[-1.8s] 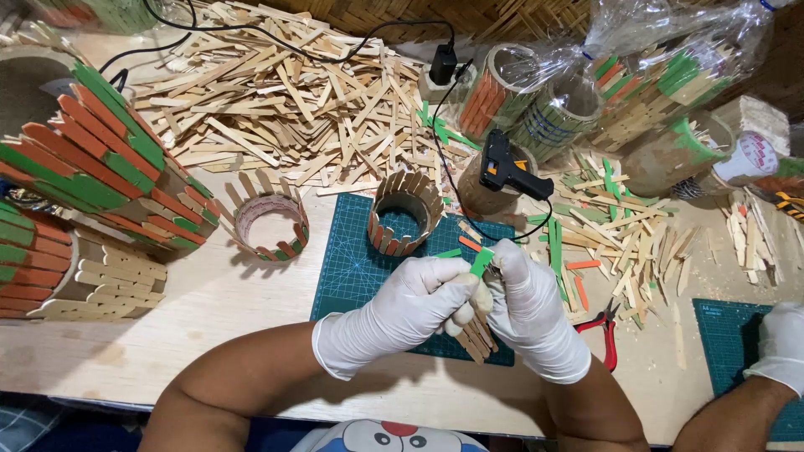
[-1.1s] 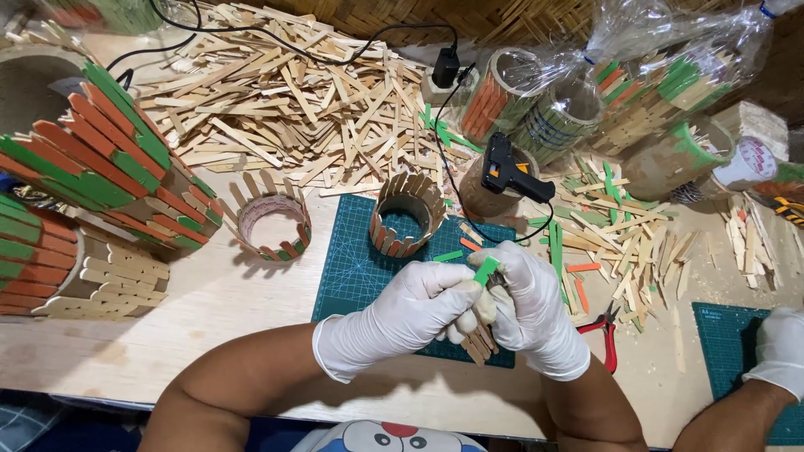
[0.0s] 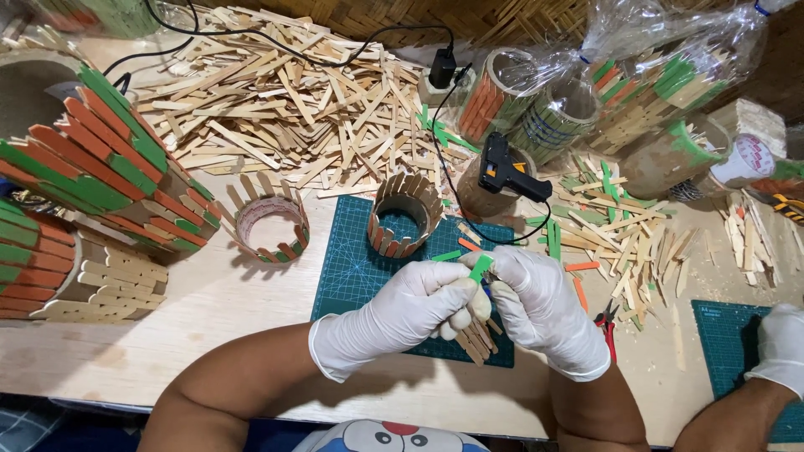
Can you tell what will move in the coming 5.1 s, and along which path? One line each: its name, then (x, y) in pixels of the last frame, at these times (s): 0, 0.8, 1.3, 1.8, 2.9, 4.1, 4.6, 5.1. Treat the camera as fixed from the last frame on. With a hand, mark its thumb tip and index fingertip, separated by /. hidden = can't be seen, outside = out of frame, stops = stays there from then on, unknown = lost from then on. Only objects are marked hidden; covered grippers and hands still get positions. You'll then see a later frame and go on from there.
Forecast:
small metal clipper: (489, 277) (485, 274) (489, 277) (485, 271) (484, 265) (494, 257) (506, 261) (502, 278)
left hand: (470, 281)/(472, 305) (467, 277)/(475, 300) (473, 282)/(477, 308) (469, 278)/(476, 298) (467, 272)/(475, 293) (468, 262)/(466, 280) (457, 266)/(452, 294) (452, 269)/(451, 292)
right hand: (494, 281)/(463, 261) (497, 276)/(472, 265) (494, 270)/(465, 268) (486, 265)/(471, 262) (477, 270)/(470, 259) (498, 261)/(470, 238) (511, 264)/(476, 248) (502, 283)/(476, 261)

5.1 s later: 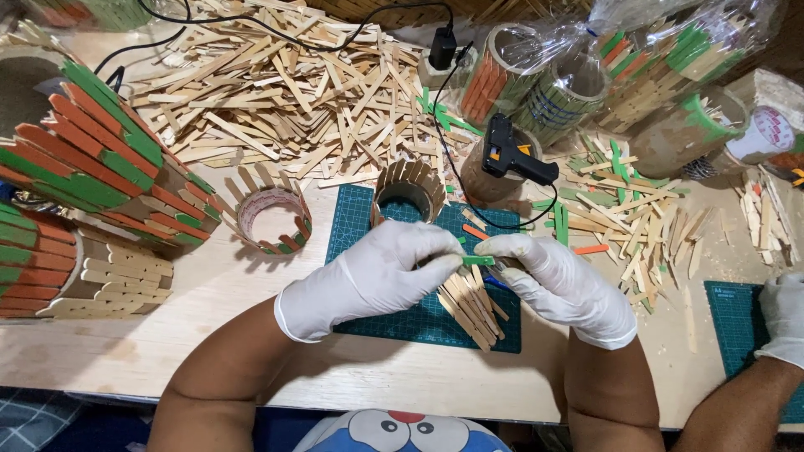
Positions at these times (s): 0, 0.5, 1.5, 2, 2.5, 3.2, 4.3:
green craft stick: (477, 260) (457, 258) (467, 249) (471, 247) (468, 236) (479, 253) (482, 236)
small metal clipper: (506, 262) (525, 257) (512, 263) (503, 265) (499, 261) (495, 268) (489, 257)
left hand: (454, 253)/(454, 276) (456, 260)/(452, 265) (463, 273)/(462, 266) (458, 266)/(466, 263) (452, 256)/(461, 264) (459, 275)/(463, 291) (463, 246)/(467, 274)
right hand: (506, 267)/(480, 246) (473, 264)/(475, 244) (476, 273)/(460, 212) (500, 275)/(476, 211) (498, 273)/(475, 211) (498, 280)/(476, 210) (487, 255)/(480, 262)

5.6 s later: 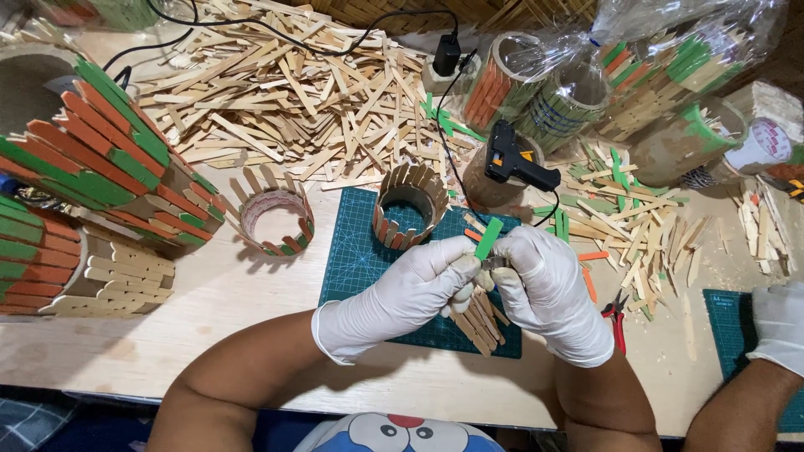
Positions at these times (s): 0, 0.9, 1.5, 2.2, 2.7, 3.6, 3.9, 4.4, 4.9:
small metal clipper: (495, 262) (501, 243) (495, 250) (488, 255) (488, 259) (491, 260) (500, 253) (493, 256) (491, 251)
right hand: (495, 263)/(486, 255) (500, 251)/(489, 235) (495, 258)/(483, 218) (487, 259)/(476, 237) (483, 259)/(473, 238) (492, 256)/(466, 227) (501, 254)/(474, 228) (493, 255)/(470, 228) (491, 257)/(476, 225)

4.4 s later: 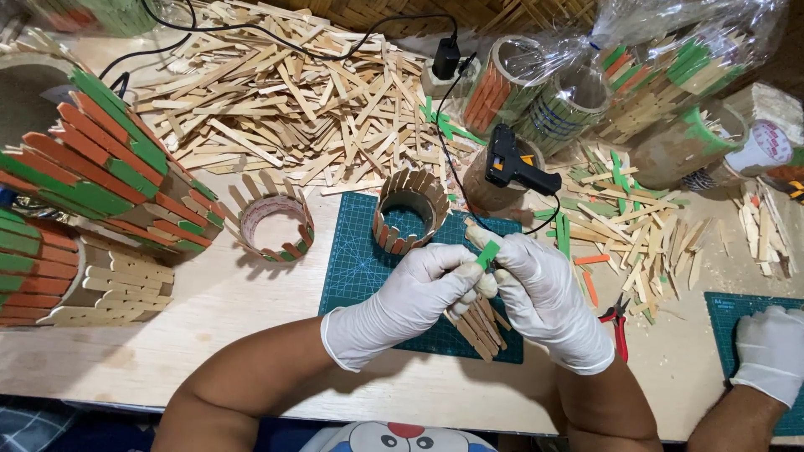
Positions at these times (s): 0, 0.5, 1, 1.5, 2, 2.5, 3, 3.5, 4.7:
green craft stick: (486, 256) (480, 247) (481, 248) (479, 250) (486, 257) (486, 258) (474, 232) (473, 240) (470, 239)
small metal clipper: (492, 267) (490, 262) (488, 264) (485, 267) (493, 266) (500, 264) (508, 263) (494, 255) (488, 261)
left hand: (480, 264)/(479, 289) (477, 257)/(475, 281) (479, 260)/(475, 285) (474, 265)/(478, 283) (484, 266)/(486, 285) (480, 269)/(481, 290) (468, 243)/(467, 267) (469, 247)/(466, 276) (465, 248)/(462, 277)
right hand: (492, 267)/(470, 239) (491, 268)/(476, 236) (487, 265)/(471, 242) (485, 264)/(462, 237) (491, 269)/(469, 243) (484, 270)/(465, 242) (506, 274)/(488, 234) (490, 263)/(486, 234) (494, 264)/(483, 258)

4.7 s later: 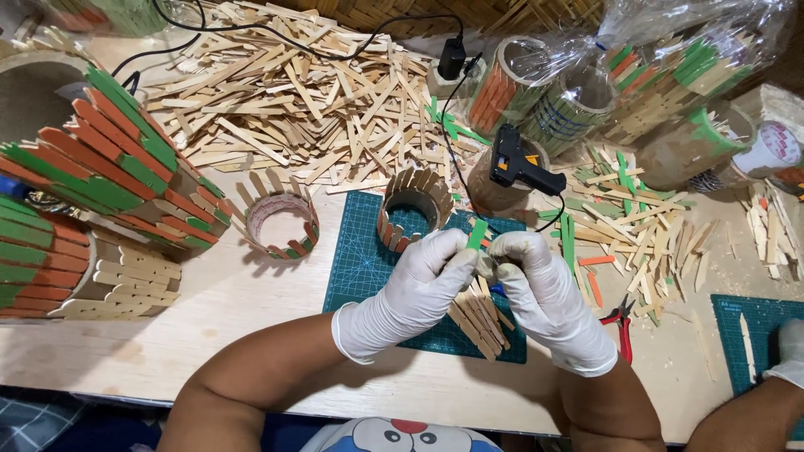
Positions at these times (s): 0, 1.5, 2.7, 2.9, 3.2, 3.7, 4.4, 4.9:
green craft stick: (477, 235) (486, 232) (487, 237) (487, 239) (488, 241) (492, 235) (495, 246) (493, 245)
left hand: (472, 244)/(468, 273) (474, 243)/(477, 269) (474, 255)/(482, 278) (474, 257)/(484, 276) (478, 256)/(488, 273) (480, 250)/(495, 261) (485, 265)/(491, 283) (486, 265)/(492, 280)
right hand: (501, 261)/(490, 254) (498, 253)/(485, 255) (494, 255)/(484, 266) (498, 254)/(485, 265) (497, 256)/(488, 264) (502, 253)/(495, 236) (501, 260)/(483, 232) (506, 254)/(482, 228)

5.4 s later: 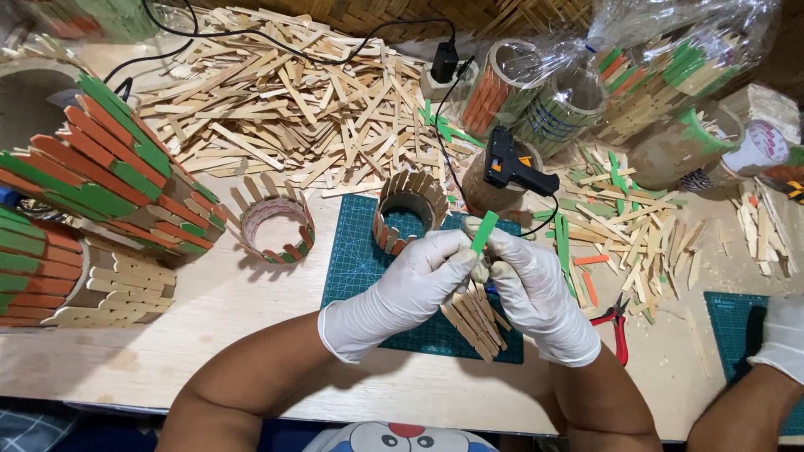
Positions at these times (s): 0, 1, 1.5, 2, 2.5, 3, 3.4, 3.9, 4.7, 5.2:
left hand: (478, 248)/(475, 272) (476, 248)/(477, 277) (470, 255)/(482, 270) (475, 256)/(486, 265) (470, 240)/(470, 264) (473, 246)/(461, 273) (473, 246)/(459, 277) (474, 248)/(459, 277) (479, 255)/(473, 284) (480, 259)/(474, 283)
right hand: (487, 262)/(468, 227) (488, 258)/(468, 228) (488, 258)/(468, 227) (487, 254)/(467, 229) (501, 258)/(475, 222) (496, 260)/(488, 248) (489, 261)/(484, 246) (489, 260)/(485, 248) (490, 256)/(488, 245) (495, 253)/(492, 247)

